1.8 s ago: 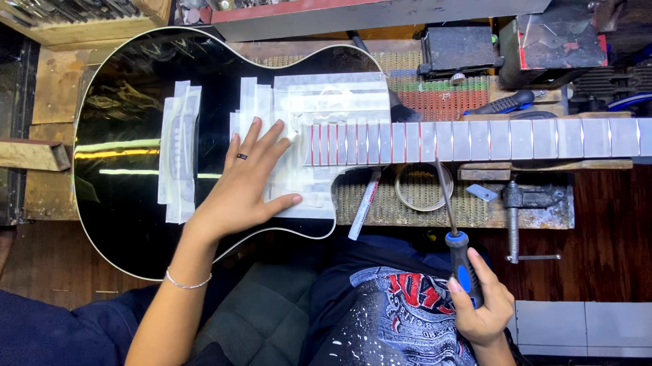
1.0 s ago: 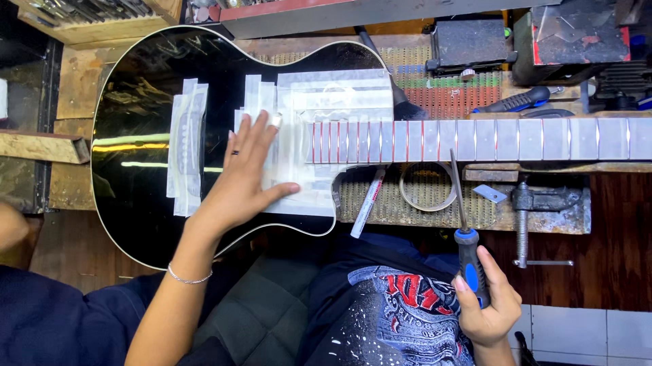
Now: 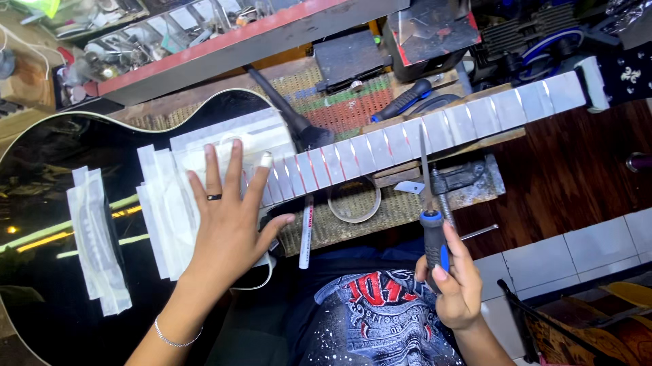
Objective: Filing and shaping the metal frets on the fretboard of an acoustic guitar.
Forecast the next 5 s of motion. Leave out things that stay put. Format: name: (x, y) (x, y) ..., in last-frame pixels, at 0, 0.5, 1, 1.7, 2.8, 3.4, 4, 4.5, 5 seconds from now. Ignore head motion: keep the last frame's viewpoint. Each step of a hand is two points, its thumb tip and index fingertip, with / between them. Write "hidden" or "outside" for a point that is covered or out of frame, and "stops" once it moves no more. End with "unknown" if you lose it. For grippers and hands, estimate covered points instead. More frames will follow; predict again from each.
fret file with blue and black handle: (432, 219) (411, 248) (428, 233) (408, 222) (393, 220) (394, 210) (401, 217) (395, 203) (395, 223)
left hand: (292, 216)/(268, 161) (341, 186)/(338, 144) (345, 182)/(344, 133) (326, 183)/(356, 154) (326, 173)/(363, 162) stops
right hand: (438, 269)/(447, 223) (416, 275)/(419, 250) (426, 285)/(442, 246) (425, 272)/(424, 227) (400, 268)/(406, 224) (406, 252)/(405, 212) (420, 256)/(416, 219) (417, 244)/(411, 205) (400, 272)/(405, 228)

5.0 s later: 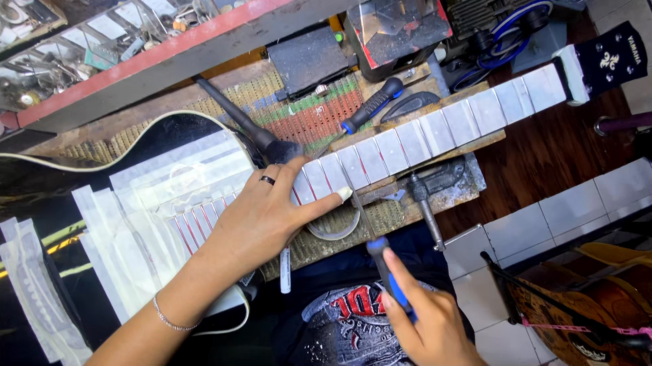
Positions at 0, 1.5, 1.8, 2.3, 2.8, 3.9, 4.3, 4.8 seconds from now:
fret file with blue and black handle: (378, 247) (389, 264) (377, 225) (372, 227) (374, 235) (385, 242) (380, 245) (383, 233)
left hand: (297, 205)/(338, 194) (297, 208)/(337, 188) (300, 204)/(334, 189) (303, 206)/(336, 190) (307, 203)/(331, 185) (304, 205)/(330, 172) stops
right hand: (388, 299)/(390, 251) (404, 312)/(403, 267) (399, 272)/(394, 225) (398, 274)/(387, 229) (395, 285)/(389, 235) (409, 293)/(400, 242) (397, 298)/(392, 245) (411, 282)/(398, 230)

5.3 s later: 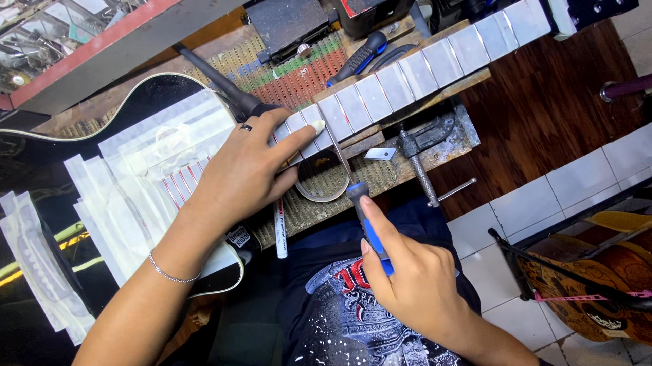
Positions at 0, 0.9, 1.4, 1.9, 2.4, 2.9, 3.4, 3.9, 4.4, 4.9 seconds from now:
fret file with blue and black handle: (358, 191) (368, 210) (370, 212) (350, 177) (354, 181) (366, 202) (353, 177) (357, 184) (368, 209) (375, 181)
right hand: (369, 243)/(367, 201) (380, 256)/(379, 219) (379, 258)/(378, 221) (360, 226)/(359, 182) (362, 233)/(364, 186) (378, 255)/(379, 209) (361, 231)/(364, 182) (367, 239)/(369, 187) (378, 261)/(381, 216) (386, 235)/(388, 188)

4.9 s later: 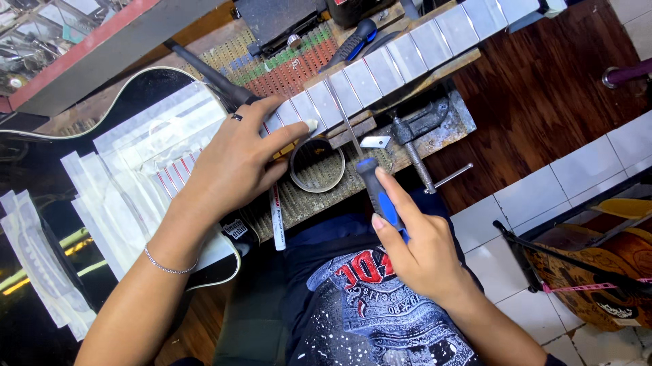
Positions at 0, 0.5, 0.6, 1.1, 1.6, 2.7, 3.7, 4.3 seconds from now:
fret file with blue and black handle: (367, 168) (377, 180) (371, 193) (358, 187) (354, 181) (377, 217) (372, 186) (359, 186)
left hand: (281, 157)/(302, 126) (282, 152)/(308, 128) (286, 154)/(310, 129) (285, 156)/(312, 136) (286, 157)/(311, 132) stops
right hand: (379, 221)/(381, 174) (382, 231)/(389, 188) (379, 243)/(385, 201) (366, 229)/(365, 194) (363, 224)/(364, 188) (400, 253)/(392, 219) (401, 220)/(389, 185) (385, 221)/(375, 186)

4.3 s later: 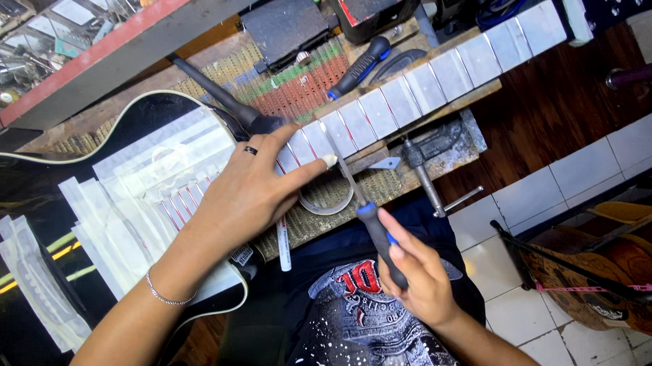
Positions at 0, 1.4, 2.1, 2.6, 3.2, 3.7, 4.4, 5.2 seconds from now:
fret file with blue and black handle: (368, 211) (385, 230) (377, 231) (381, 236) (378, 235) (381, 237) (368, 214) (379, 217)
right hand: (394, 251)/(383, 211) (411, 277)/(399, 234) (387, 282)/(385, 240) (393, 287)/(391, 243) (389, 284)/(385, 243) (394, 287)/(390, 245) (377, 263)/(374, 220) (403, 264)/(394, 220)

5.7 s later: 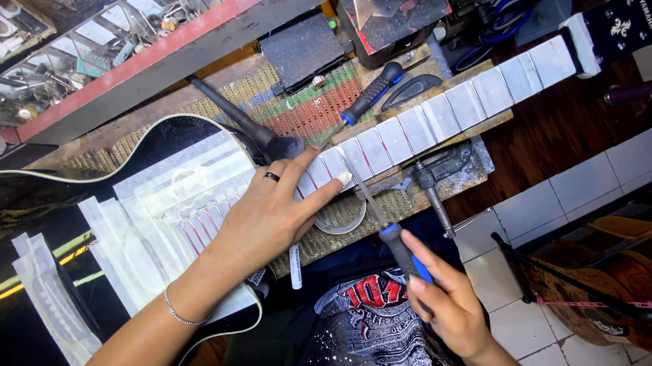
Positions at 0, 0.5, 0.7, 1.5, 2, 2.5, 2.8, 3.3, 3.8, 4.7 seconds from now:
fret file with blue and black handle: (391, 234) (382, 219) (395, 246) (394, 250) (395, 240) (397, 231) (386, 237) (385, 238) (387, 239) (385, 211)
right hand: (415, 279)/(407, 232) (406, 264)/(397, 218) (410, 295)/(408, 252) (412, 297)/(406, 255) (418, 284)/(409, 240) (429, 273)/(412, 229) (413, 281)/(401, 237) (406, 287)/(400, 235) (413, 282)/(400, 234) (419, 250)/(398, 206)

